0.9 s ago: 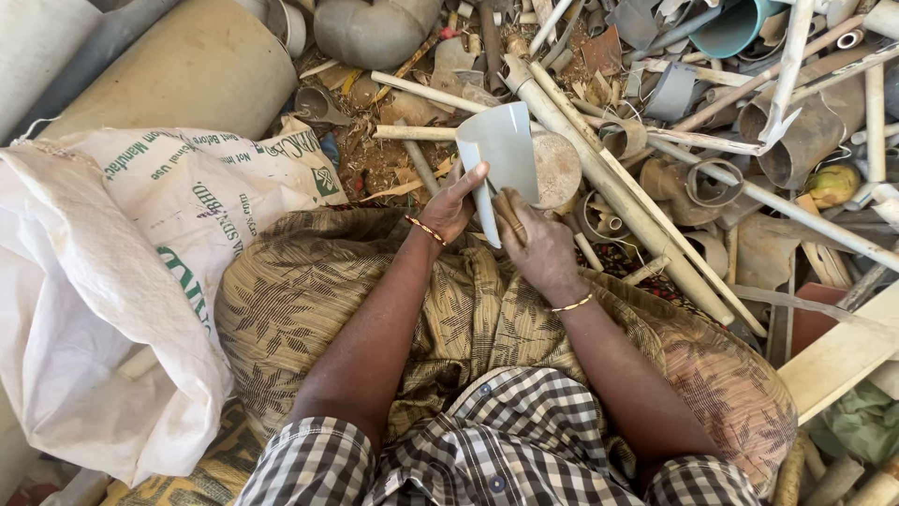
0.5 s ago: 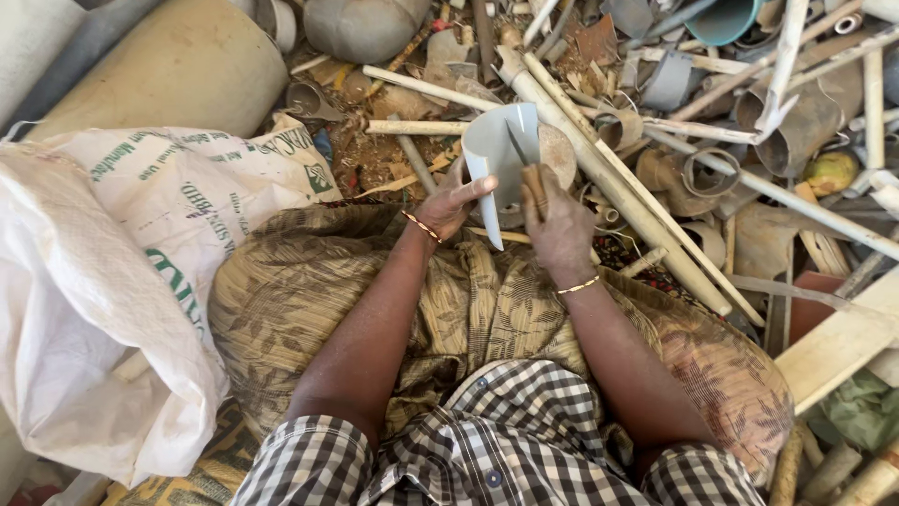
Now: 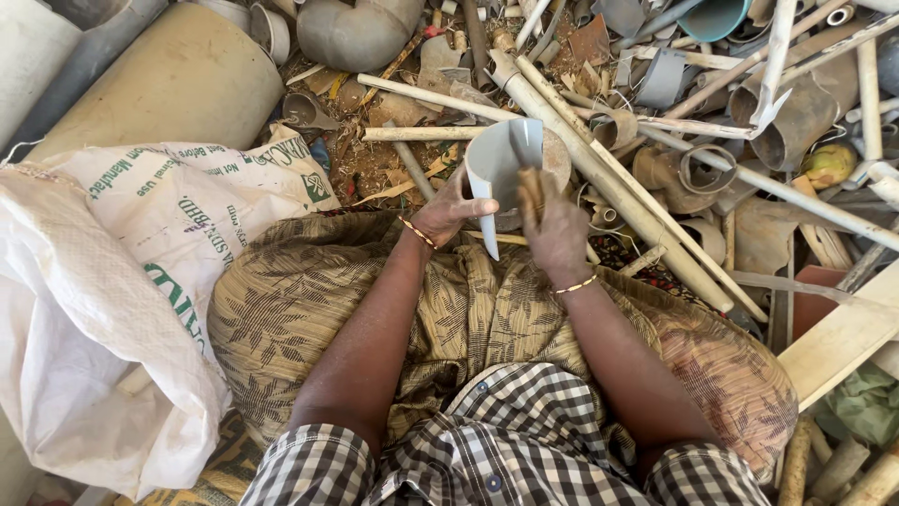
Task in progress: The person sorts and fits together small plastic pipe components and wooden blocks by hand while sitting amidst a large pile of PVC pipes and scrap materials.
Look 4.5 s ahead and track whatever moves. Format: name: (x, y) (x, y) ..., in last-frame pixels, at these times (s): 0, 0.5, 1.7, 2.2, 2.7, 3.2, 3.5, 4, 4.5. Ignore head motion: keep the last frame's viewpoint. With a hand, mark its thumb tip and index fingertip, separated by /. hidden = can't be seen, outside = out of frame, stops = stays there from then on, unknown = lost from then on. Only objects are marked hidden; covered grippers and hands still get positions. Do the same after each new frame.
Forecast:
curved light gray PVC pipe fragment: (500, 171) (496, 154) (519, 138) (466, 142) (476, 177) stops
knife with wooden handle: (527, 177) (518, 184) (627, 161) (571, 149) (515, 185) (509, 185) (510, 184) (504, 194) (504, 200)
left hand: (492, 210)/(484, 152) (475, 193)/(467, 143) (561, 201)/(492, 110) (475, 149)/(444, 119) (482, 151)/(461, 133) (490, 153)/(460, 135) stops
right hand: (515, 195)/(528, 181) (514, 200)/(517, 192) (604, 172)/(604, 174) (575, 176)/(579, 157) (520, 216)/(526, 179) (513, 219)/(519, 183) (513, 216)/(522, 179) (507, 231)/(516, 190) (503, 233)/(513, 189)

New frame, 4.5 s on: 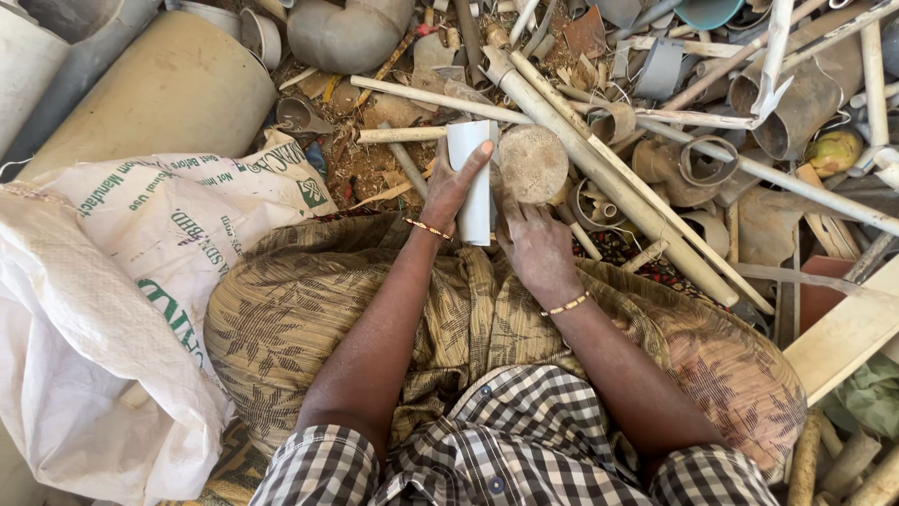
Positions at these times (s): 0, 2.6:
curved light gray PVC pipe fragment: (471, 180) (460, 148)
left hand: (489, 153)/(453, 134) (411, 136)/(431, 127)

